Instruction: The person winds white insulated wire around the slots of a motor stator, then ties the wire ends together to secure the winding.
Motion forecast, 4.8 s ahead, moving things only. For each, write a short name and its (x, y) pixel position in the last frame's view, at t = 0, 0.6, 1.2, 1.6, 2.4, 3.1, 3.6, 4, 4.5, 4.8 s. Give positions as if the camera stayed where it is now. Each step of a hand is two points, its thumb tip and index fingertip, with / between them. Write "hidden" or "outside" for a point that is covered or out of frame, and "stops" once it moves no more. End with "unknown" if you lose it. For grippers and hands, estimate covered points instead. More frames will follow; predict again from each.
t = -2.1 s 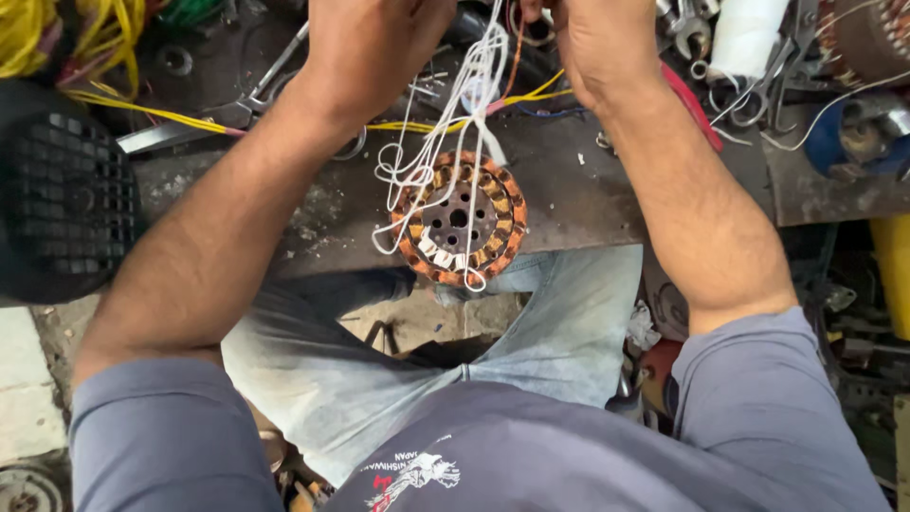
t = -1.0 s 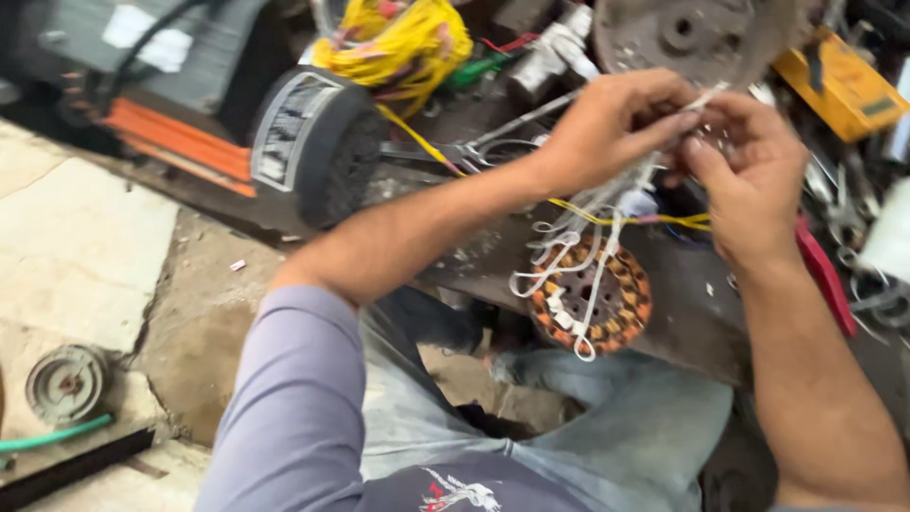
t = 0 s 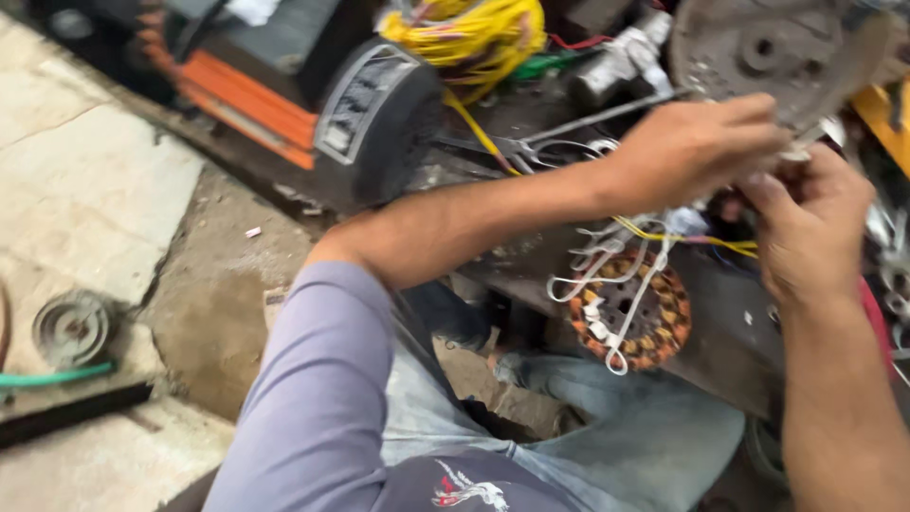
white string: (647, 235) (706, 201) (748, 181) (754, 178) (740, 166) (747, 183) (767, 179) (757, 167) (752, 174) (754, 214)
left hand: (761, 165)/(778, 138) (774, 168)/(796, 145) (749, 179)/(763, 154) (745, 164)/(753, 157) (746, 149)/(749, 147) (774, 172)/(750, 177) (780, 163)/(762, 171) (774, 149)/(753, 154) (771, 161)/(749, 159) (798, 186)/(856, 98)
right hand: (748, 171)/(756, 168) (856, 165)/(866, 163) outside outside/(869, 177) outside/(853, 169) outside/(874, 190) outside/(835, 192) outside/(827, 191) outside/(823, 189) outside/(825, 194)

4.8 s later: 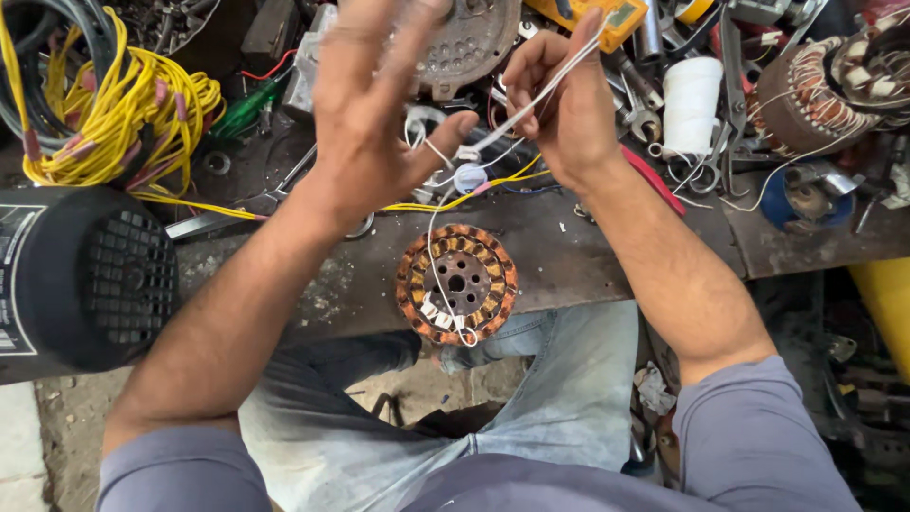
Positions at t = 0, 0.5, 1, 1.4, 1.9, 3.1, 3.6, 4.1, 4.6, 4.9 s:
white string: (462, 154) (486, 173) (488, 179) (500, 166) (493, 194) (471, 205) (470, 188) (432, 172) (432, 183) (438, 183)
left hand: (466, 115)/(429, 21) (491, 176)/(468, 165) (491, 175)/(463, 167) (492, 177)/(463, 166) (490, 173)/(477, 148) (484, 154)/(475, 139) (477, 135)/(474, 130) (463, 112)/(462, 105) stops
right hand: (596, 25)/(517, 87) (487, 111)/(485, 111) (503, 91)/(512, 52) (721, 3)/outside (571, 34)/outside (559, 84)/(485, 99) (632, 16)/(534, 51) (478, 102)/(475, 72) (468, 121)/(465, 98) (480, 100)/(480, 90)

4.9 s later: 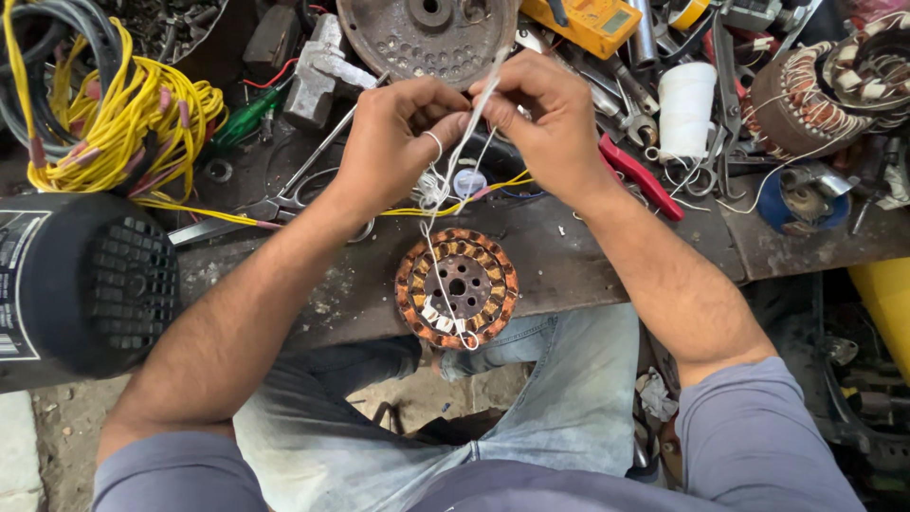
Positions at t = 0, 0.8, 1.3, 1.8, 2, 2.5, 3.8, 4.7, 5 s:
white string: (438, 185) (444, 169) (439, 172) (447, 177) (450, 173) (448, 171) (437, 156) (445, 161) (445, 161)
thin copper wire needle: hidden (474, 94) (471, 91) (468, 92) (470, 92) (474, 93) (486, 95) (521, 99) (520, 99)
left hand: (464, 120)/(462, 111) (451, 95)/(453, 104) (450, 92)/(453, 107) (462, 118)/(461, 114) (462, 120)/(462, 115) (458, 112)/(455, 116) (432, 72)/(441, 110) (447, 88)/(447, 117) (449, 90)/(447, 118)
right hand: (480, 104)/(480, 94) (502, 74)/(501, 65) (502, 73)/(500, 62) (498, 77)/(500, 70) (501, 75)/(503, 66) (510, 70)/(510, 64) (517, 62)/(513, 60) (535, 46)/(506, 68) (534, 48)/(508, 70)

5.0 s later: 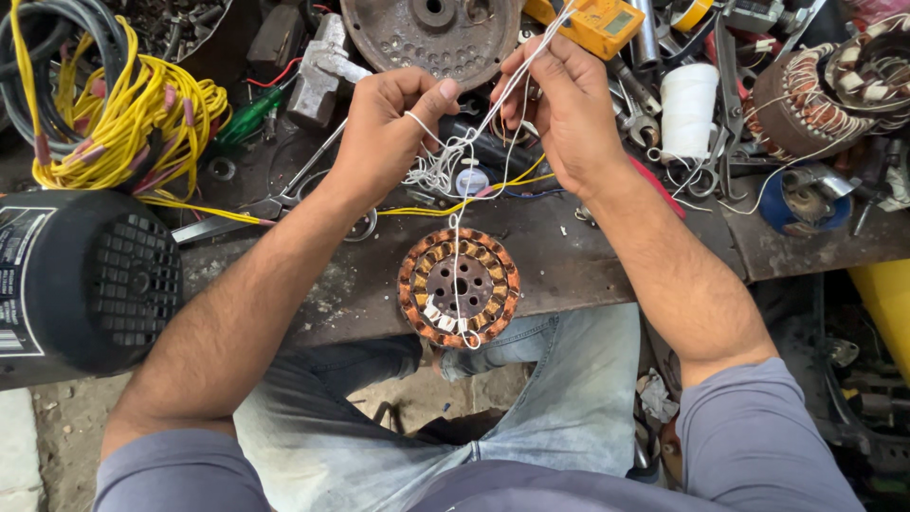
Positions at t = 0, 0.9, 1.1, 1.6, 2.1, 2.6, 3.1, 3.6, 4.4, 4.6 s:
white string: (448, 159) (476, 153) (481, 156) (486, 156) (598, 332) (547, 488) (449, 471) (441, 451) (450, 453) (452, 424)
thin copper wire needle: (525, 97) (498, 111) hidden hidden hidden hidden hidden hidden hidden hidden
left hand: (453, 87)/(451, 115) (475, 133)/(448, 136) (481, 155)/(451, 156) (477, 127)/(446, 131) (316, 83)/(347, 93) outside outside/(407, 500) (438, 433)/(446, 427) (437, 456)/(433, 448) (381, 455)/(377, 447)
right hand: (539, 45)/(513, 68) (531, 48)/(510, 65) (504, 87)/(499, 89) (613, 41)/(600, 50) (813, 407)/(788, 405) (777, 404)/(775, 396) (524, 444)/(513, 430) (515, 424)/(505, 415) (508, 438)/(502, 432) (520, 405)/(517, 399)

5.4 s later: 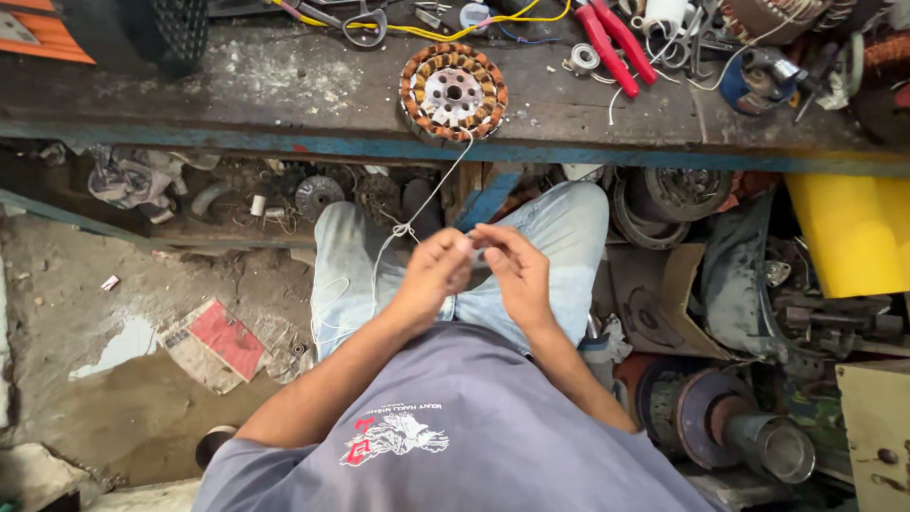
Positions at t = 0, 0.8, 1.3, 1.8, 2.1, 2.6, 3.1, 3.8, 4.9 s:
white string: (402, 230) (447, 285) (458, 302) (462, 290) (469, 280) (479, 266) (481, 226) (479, 206) (467, 199)
thin copper wire needle: hidden hidden hidden hidden hidden (540, 164) (552, 108) (566, 38) (551, 50)
left hand: (458, 241)/(458, 258) (456, 203)/(474, 211) (469, 212)/(487, 226) (463, 224)/(470, 245) (406, 127)/(385, 117) (432, 98)/(405, 77) (413, 39)/(397, 54) (435, 56)/outside (404, 38)/(394, 32)
right hand: (491, 250)/(482, 240) (503, 257)/(490, 238) (503, 256)/(506, 248) (543, 252)/(538, 246) (555, 242)/(550, 234) (561, 199)/(564, 187) (593, 57)/(590, 49) (583, 46)/(578, 42) (564, 56)/(561, 48)

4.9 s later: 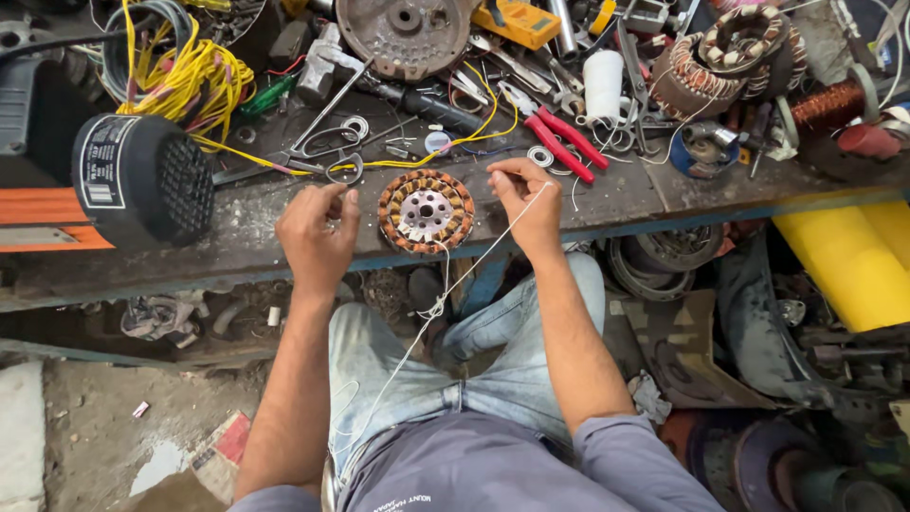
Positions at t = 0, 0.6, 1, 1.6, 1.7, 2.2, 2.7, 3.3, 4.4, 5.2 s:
white string: (437, 307) (435, 309) (437, 301) (438, 307) (438, 305) (426, 332) (411, 341) (412, 371) (450, 334) (442, 329)
thin copper wire needle: (483, 171) (484, 176) (484, 176) (484, 174) (484, 182) (483, 224) (455, 258) (431, 307) (484, 245) (470, 222)
left hand: (353, 194)/(343, 192) (352, 197)/(348, 202) (352, 197)/(347, 204) (353, 197)/(348, 209) (354, 197)/(348, 210) (352, 198)/(344, 212) (384, 235)/(375, 249) (426, 281)/(431, 279) (368, 182)/(359, 196) (364, 179)/(352, 199)
right hand: (496, 174)/(492, 168) (499, 176)/(497, 168) (496, 175)/(495, 166) (497, 175)/(495, 167) (503, 173)/(502, 165) (497, 254)/(497, 247) (462, 284)/(465, 279) (443, 332)/(440, 327) (501, 251)/(503, 241) (480, 227)/(483, 218)

